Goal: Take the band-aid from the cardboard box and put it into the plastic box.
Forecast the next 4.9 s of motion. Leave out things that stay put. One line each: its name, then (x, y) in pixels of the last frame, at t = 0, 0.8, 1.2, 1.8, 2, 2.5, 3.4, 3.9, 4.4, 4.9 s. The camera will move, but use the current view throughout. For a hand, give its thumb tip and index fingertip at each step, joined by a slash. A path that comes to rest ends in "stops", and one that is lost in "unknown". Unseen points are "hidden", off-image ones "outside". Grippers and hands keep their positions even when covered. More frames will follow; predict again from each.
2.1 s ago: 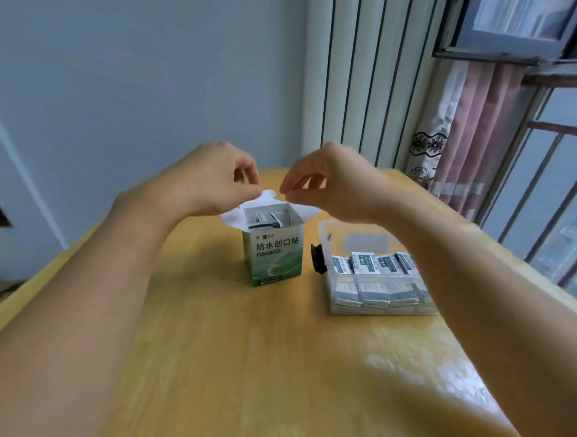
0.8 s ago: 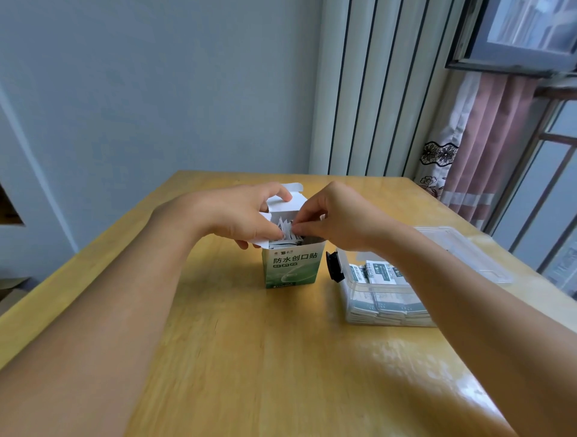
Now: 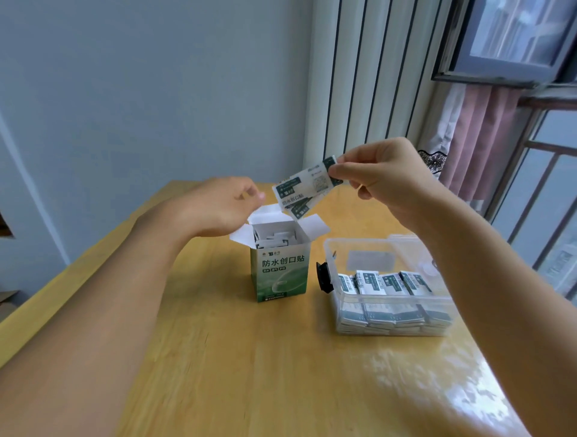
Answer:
small bunch of wrapped band-aids: (307, 187) (326, 206) (325, 221) (277, 179) (307, 191) (360, 216) (351, 285) (351, 293) (353, 294) hidden
left hand: (266, 189)/(259, 197) (315, 170)/(353, 204) (327, 187)/(347, 218) (269, 165)/(298, 173) (313, 173)/(322, 196) (359, 197)/(356, 218) (350, 247)/(353, 260) (347, 247)/(351, 261) (353, 250)/(356, 261) (275, 222)/(275, 219)
right hand: (333, 169)/(334, 174) (333, 174)/(319, 179) (336, 199)/(328, 197) (300, 194)/(303, 196) (327, 161)/(326, 156) (360, 188)/(353, 187) (347, 269)/(349, 267) (340, 276)/(344, 268) (374, 278)/(375, 263) (296, 232)/(288, 225)

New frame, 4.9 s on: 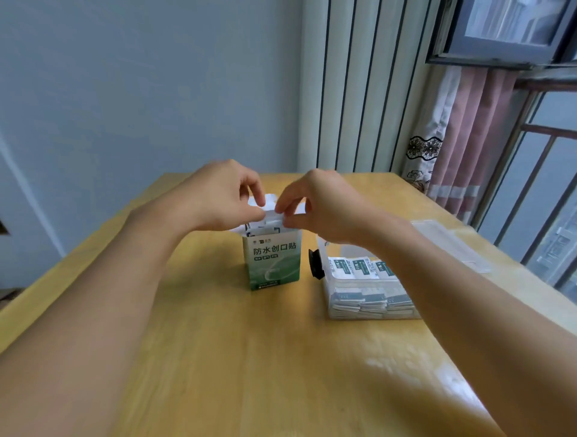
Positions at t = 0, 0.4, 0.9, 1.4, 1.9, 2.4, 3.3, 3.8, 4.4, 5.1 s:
green and white cardboard band-aid box: (272, 252) (267, 254) (267, 254) (294, 234) stops
small bunch of wrapped band-aids: hidden hidden hidden (292, 146) (300, 187) (277, 163) (413, 239) (395, 268) (395, 271) (395, 280)
left hand: (264, 211)/(264, 207) (266, 245)/(278, 212) (273, 236)/(276, 216) (312, 191)/(279, 125) (296, 193)/(293, 190) (288, 167)/(315, 177) (382, 241)/(372, 224) (371, 267)/(353, 291) (373, 265)/(352, 288) (376, 267)/(351, 291)
right hand: (286, 220)/(278, 213) (283, 240)/(277, 236) (276, 224)/(278, 230) (327, 147)/(321, 154) (305, 190)/(304, 188) (293, 184)/(299, 188) (405, 210)/(390, 215) (389, 244)/(376, 254) (395, 248)/(376, 258) (391, 263)/(362, 255)

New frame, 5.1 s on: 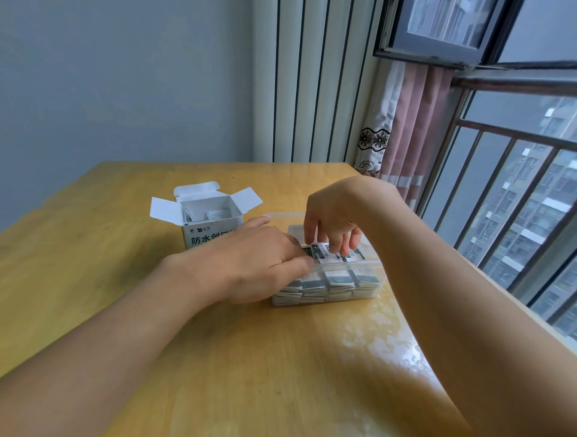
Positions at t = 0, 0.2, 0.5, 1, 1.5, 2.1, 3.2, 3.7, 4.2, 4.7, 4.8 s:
green and white cardboard band-aid box: (211, 223) (211, 223) (211, 223) (211, 223) (211, 223) (206, 233) (199, 235) (195, 237) (197, 238) (191, 235) (191, 235)
small bunch of wrapped band-aids: hidden hidden hidden hidden hidden hidden hidden (219, 236) (221, 190) (225, 170) (227, 168)
left hand: (314, 252)/(295, 277) (314, 252)/(296, 275) (313, 252)/(301, 273) (314, 253)/(299, 277) (311, 231)/(310, 256) (204, 219)/(218, 197) (217, 234)/(238, 186) (219, 237)/(242, 188) (206, 224)/(213, 184) (209, 107)/(239, 168) (240, 133)/(271, 184)
right hand: (335, 249)/(310, 242) (334, 253)/(310, 240) (309, 251)/(314, 243) (312, 253)/(317, 243) (311, 243)/(315, 238) (237, 229)/(226, 203) (242, 238)/(233, 235) (244, 225)/(233, 224) (242, 192)/(242, 194) (257, 182)/(253, 181) (255, 176)/(249, 173)

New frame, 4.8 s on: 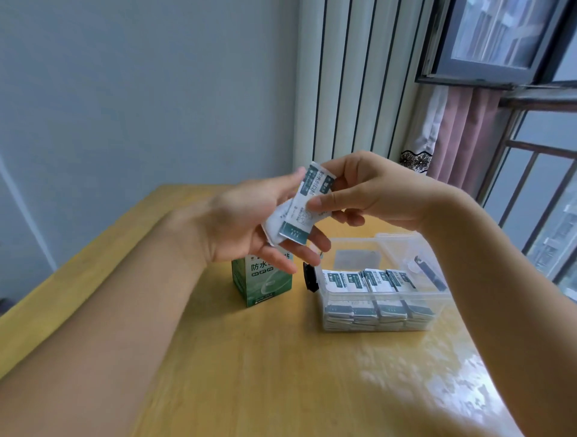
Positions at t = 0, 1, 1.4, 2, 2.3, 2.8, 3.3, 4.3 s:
small bunch of wrapped band-aids: (303, 205) (329, 219) (355, 242) (423, 263) (419, 288) (415, 291) (420, 294) hidden
left hand: (303, 168)/(327, 213) (335, 174)/(348, 218) (337, 183)/(363, 247) (409, 272)/(371, 288) (409, 304)/(354, 308) (410, 300)/(360, 312) (390, 243)/(376, 278) (262, 261)/(278, 239)
right hand: (314, 207)/(307, 203) (330, 187)/(317, 188) (353, 204)/(342, 213) (415, 240)/(406, 244) (405, 263)/(395, 262) (404, 271)/(390, 262) (401, 256)/(389, 240) (261, 247)/(259, 248)

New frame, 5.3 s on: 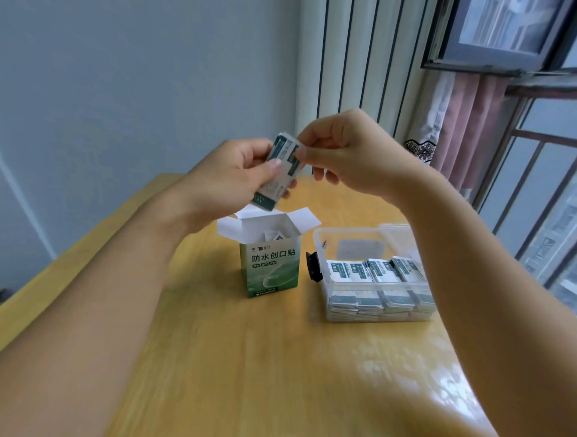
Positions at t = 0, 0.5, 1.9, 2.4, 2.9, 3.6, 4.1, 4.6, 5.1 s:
green and white cardboard band-aid box: (270, 256) (270, 256) (270, 256) (270, 256) (270, 256) (270, 256) (251, 216) (258, 212) (261, 220)
small bunch of wrapped band-aids: (278, 172) (326, 195) (348, 266) (341, 279) (341, 281) hidden hidden hidden hidden
small bunch of wrapped band-aids: hidden hidden hidden hidden hidden (278, 242) (270, 222) (278, 227) (283, 210)
left hand: (279, 162)/(296, 165) (337, 207)/(331, 184) (322, 233)/(343, 243) (323, 229)/(335, 243) (320, 230)/(334, 244) (262, 234)/(263, 232) (248, 234)/(263, 209) (264, 208)/(271, 205) (258, 215)/(261, 210)
right hand: (301, 153)/(296, 159) (333, 167)/(311, 147) (349, 244)/(336, 243) (334, 258)/(335, 249) (337, 262)/(333, 254) (279, 251)/(272, 213) (285, 217)/(255, 205) (289, 220)/(271, 213) (297, 187)/(296, 186)

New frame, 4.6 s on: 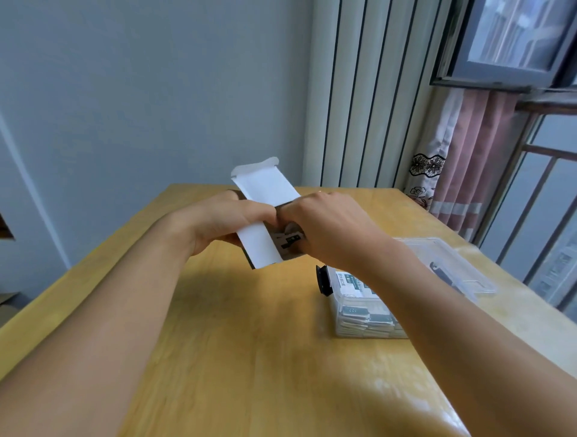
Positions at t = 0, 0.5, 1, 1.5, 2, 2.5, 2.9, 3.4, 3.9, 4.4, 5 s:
green and white cardboard band-aid box: (270, 225) (272, 233) (263, 235) stops
small bunch of wrapped band-aids: (288, 240) (294, 224) (325, 208) (329, 215) (344, 215) (352, 220) (396, 260) (379, 282) (374, 292) stops
left hand: (276, 221)/(282, 218) (270, 228)/(272, 223) (263, 207)/(232, 219) (328, 174)/(363, 220) (338, 190)/(376, 215) (357, 222)/(380, 219) (376, 250)/(343, 271) (373, 264)/(342, 297) (374, 264)/(338, 290) (372, 271)/(356, 300) (352, 217)/(344, 238)
right hand: (300, 233)/(282, 227) (308, 202)/(307, 201) (340, 195)/(339, 195) (342, 199)/(329, 173) (347, 186)/(325, 169) (357, 189)/(327, 186) (399, 235)/(382, 241) (377, 253)/(361, 260) (370, 282)/(349, 269) (369, 288)/(345, 264) (362, 242)/(349, 229)

